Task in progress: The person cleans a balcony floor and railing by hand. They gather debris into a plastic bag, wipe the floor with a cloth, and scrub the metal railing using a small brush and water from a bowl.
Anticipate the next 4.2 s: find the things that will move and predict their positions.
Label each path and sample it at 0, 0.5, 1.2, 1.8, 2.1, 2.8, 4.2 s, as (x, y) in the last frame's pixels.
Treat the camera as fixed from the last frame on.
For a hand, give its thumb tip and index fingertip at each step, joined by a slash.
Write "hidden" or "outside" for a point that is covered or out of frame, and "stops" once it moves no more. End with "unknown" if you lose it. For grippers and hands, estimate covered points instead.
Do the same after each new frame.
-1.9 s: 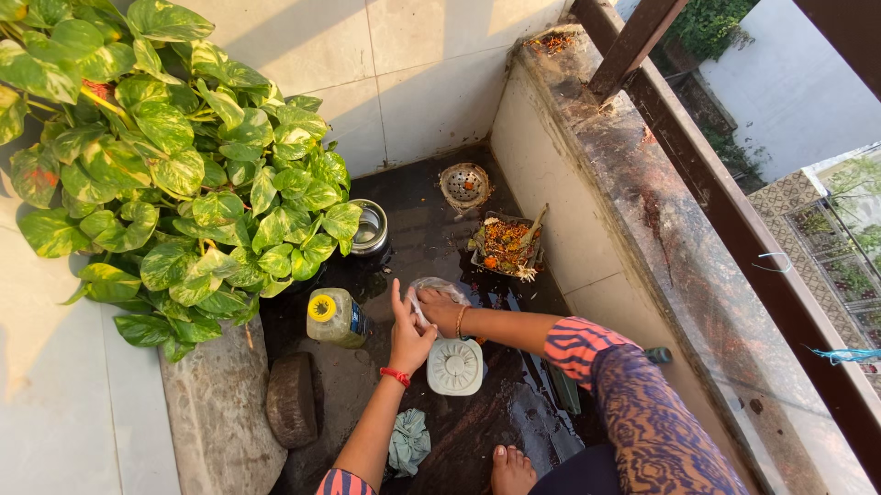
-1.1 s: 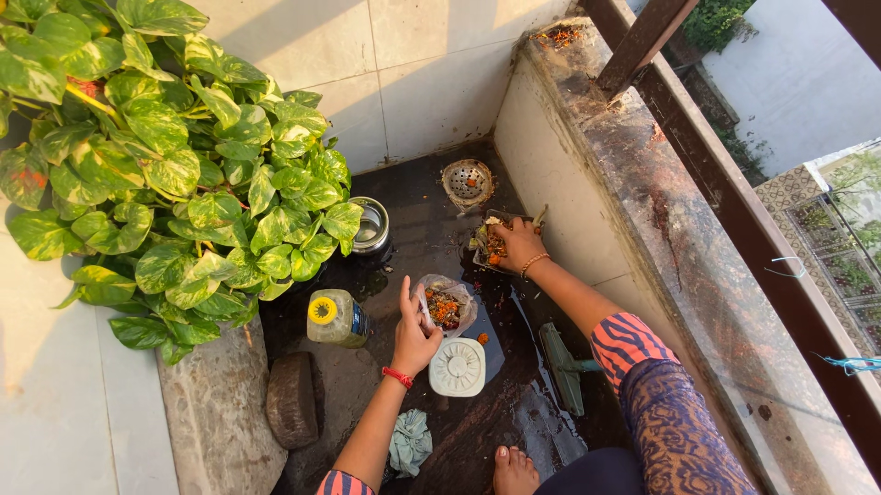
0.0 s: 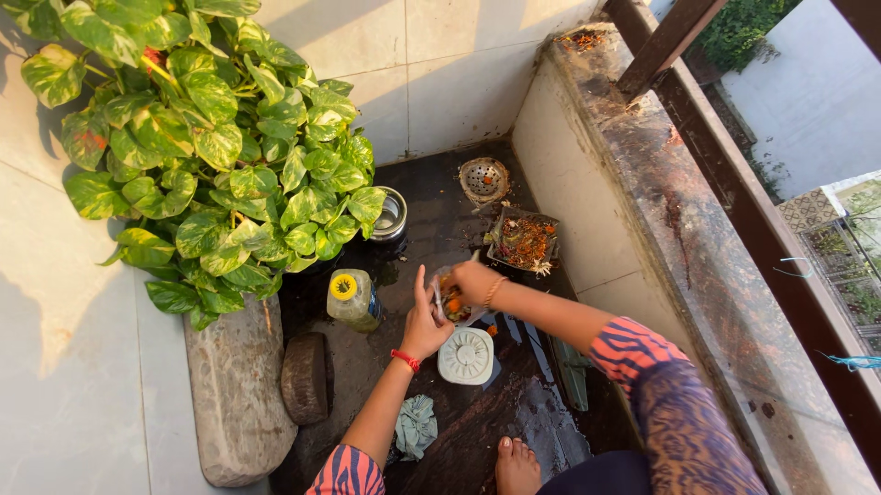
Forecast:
clear plastic bag: (453, 297) (442, 289) (435, 302) (433, 300) (435, 294) (456, 288) (461, 288)
left hand: (446, 321)/(417, 266) (428, 319)/(396, 270) (442, 311)/(430, 287) (439, 312)/(431, 312) (435, 295)/(435, 298) (435, 302)/(426, 266) (444, 299)/(430, 269)
right hand: (463, 302)/(451, 291) (432, 307)/(423, 292) (446, 295)/(440, 286) (460, 288)/(465, 286) (472, 281)/(471, 284) (532, 257)/(521, 218) (526, 258)/(521, 237)

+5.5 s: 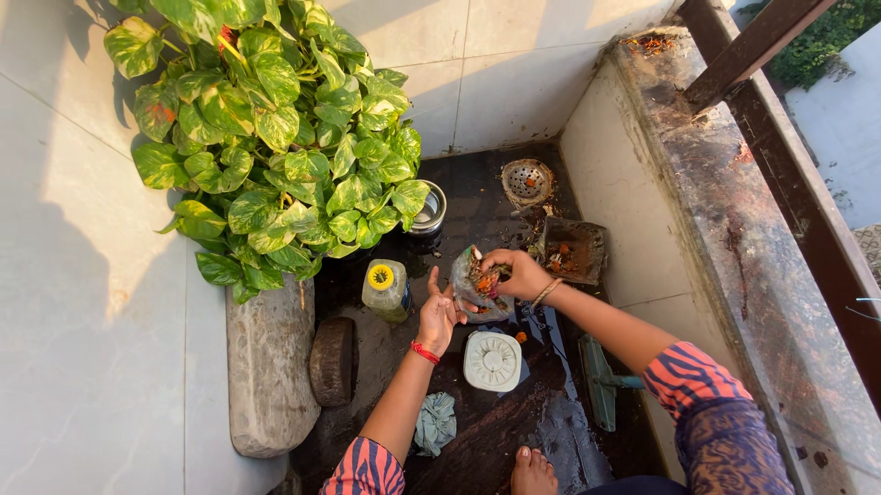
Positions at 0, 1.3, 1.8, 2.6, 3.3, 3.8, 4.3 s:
clear plastic bag: (476, 289) (477, 297) (473, 298) (479, 297) (478, 300) (501, 297) (502, 287)
clump of dried flower debris: (485, 276) (476, 296) (473, 297) (477, 294) (479, 298) (493, 293) (509, 288)
left hand: (443, 298)/(435, 268) (452, 314)/(460, 281) (448, 311)/(457, 281) (459, 317)/(456, 278) (441, 309)/(448, 282) (500, 307)/(496, 295) (489, 302)/(498, 292)
right hand: (495, 293)/(484, 274) (520, 279)/(499, 266) (497, 312)/(489, 291) (529, 296)/(526, 287) (521, 299)/(515, 297) (535, 304)/(531, 307) (539, 301)/(537, 302)

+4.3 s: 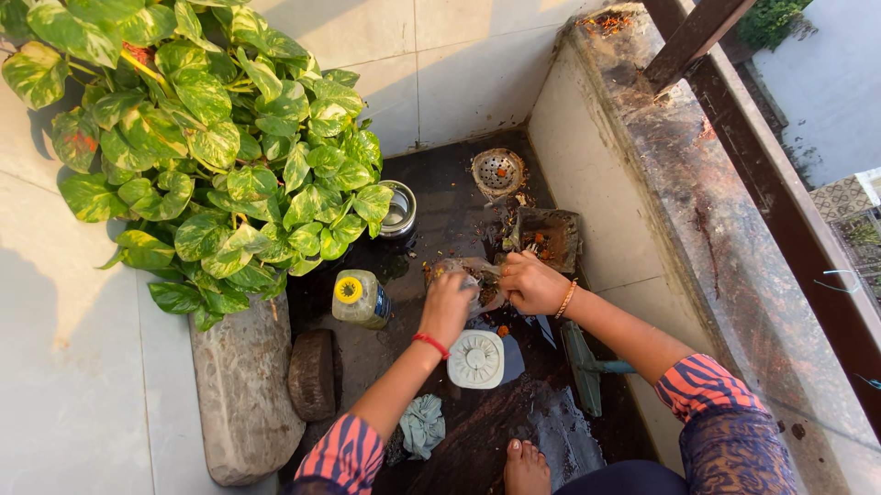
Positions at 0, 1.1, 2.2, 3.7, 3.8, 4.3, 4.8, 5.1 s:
clear plastic bag: (476, 283) (452, 272) (446, 294) (451, 285) (449, 288) (444, 285) stops
dirty square clear plastic container: (545, 239) (545, 239) (545, 239) (518, 226) (512, 238) (506, 228) (518, 196) (474, 187)
clump of dried flower debris: (480, 286) hidden (446, 292) (454, 284) (454, 286) (449, 284) stops
left hand: (465, 299)/(474, 288) (433, 292)/(424, 287) (422, 300)/(422, 284) (432, 310)/(422, 292) (432, 310)/(423, 294) (430, 311)/(422, 295) (411, 351)/(402, 341) (411, 338)/(397, 315)
right hand: (513, 295)/(511, 297) (434, 299)/(432, 293) (473, 285)/(448, 279) (552, 222)/(543, 227) (552, 232)/(536, 234) (540, 228)/(533, 232) (552, 190)/(544, 196) (487, 211)/(480, 205)

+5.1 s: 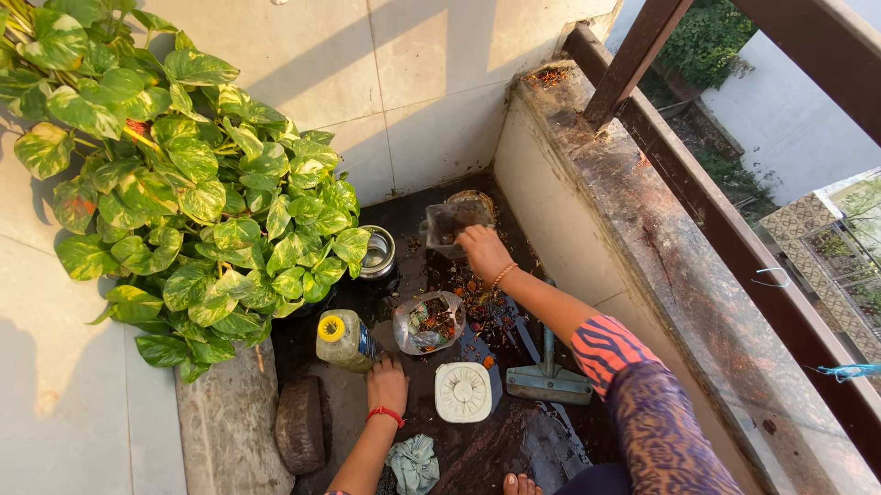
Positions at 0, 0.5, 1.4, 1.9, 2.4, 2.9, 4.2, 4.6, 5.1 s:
dirty square clear plastic container: (456, 227) (433, 236) stops
left hand: (408, 378)/(394, 356) (415, 365)/(399, 355) (417, 362)/(395, 339) (420, 356)/(399, 334) (422, 350)/(402, 331) (419, 350)/(400, 330) (434, 371)/(414, 357) stops
right hand: (470, 248)/(463, 243) (503, 228)/(504, 201) (558, 199)/(567, 168) (541, 109)/(571, 79) (539, 97)/(545, 85) (531, 99)/(554, 75) (491, 228)/(483, 220) (464, 222)/(461, 206) (482, 228)/(487, 198)

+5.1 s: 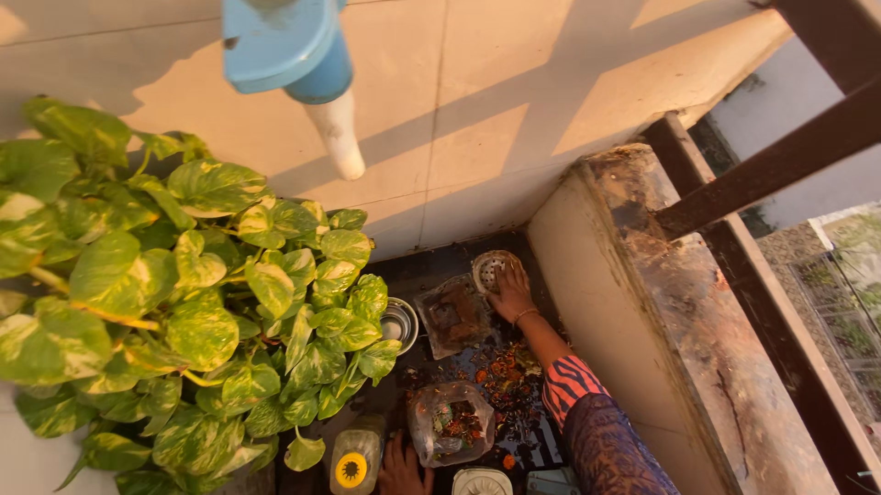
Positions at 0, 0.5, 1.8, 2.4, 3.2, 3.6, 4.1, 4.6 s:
dirty square clear plastic container: (453, 315) (453, 315) (453, 315) (453, 315) (453, 315) (453, 315) (442, 311) (490, 258)
teal hand squeegee: (553, 483) (553, 483) (553, 483) outside outside stops
left hand: (431, 462)/(411, 434) (431, 446)/(413, 431) (417, 459)/(399, 441) (416, 464)/(399, 449) (420, 472)/(401, 450) (417, 476)/(396, 455) (421, 478)/(405, 457) (423, 477)/(406, 454)
right hand: (488, 292)/(496, 260) (439, 263)/(419, 253) (497, 403)/(482, 368) (587, 443)/(596, 433) (555, 410)/(566, 389) (511, 359)/(526, 331) (470, 346)/(468, 311) (518, 294)/(542, 264)

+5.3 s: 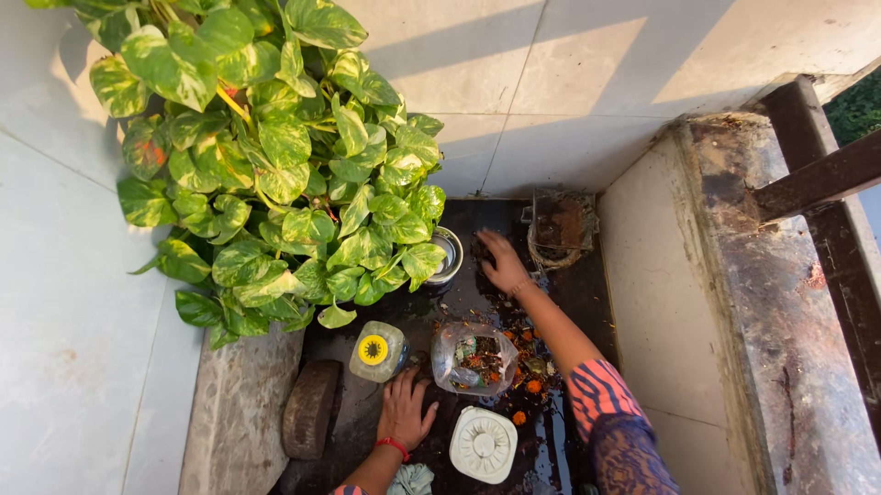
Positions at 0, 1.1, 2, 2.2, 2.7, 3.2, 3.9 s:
clear plastic bag: (474, 357) (464, 380) (417, 407) (438, 377) (496, 330) (464, 382) (453, 380)
clump of dried flower debris: (480, 357) (468, 382) (425, 389) (443, 357) (501, 316) (470, 377) (460, 374)
left hand: (435, 402)/(425, 377) (428, 380)/(424, 361) (372, 392)/(361, 372) (407, 388)/(395, 363) (464, 335)/(451, 308) (440, 385)/(431, 368) (422, 400)/(418, 383)
right hand: (481, 262)/(482, 230) (517, 340)/(514, 310) (438, 429)/(419, 406) (460, 387)/(452, 357) (475, 368)/(475, 333) (508, 398)/(541, 349) (531, 372)/(529, 361)

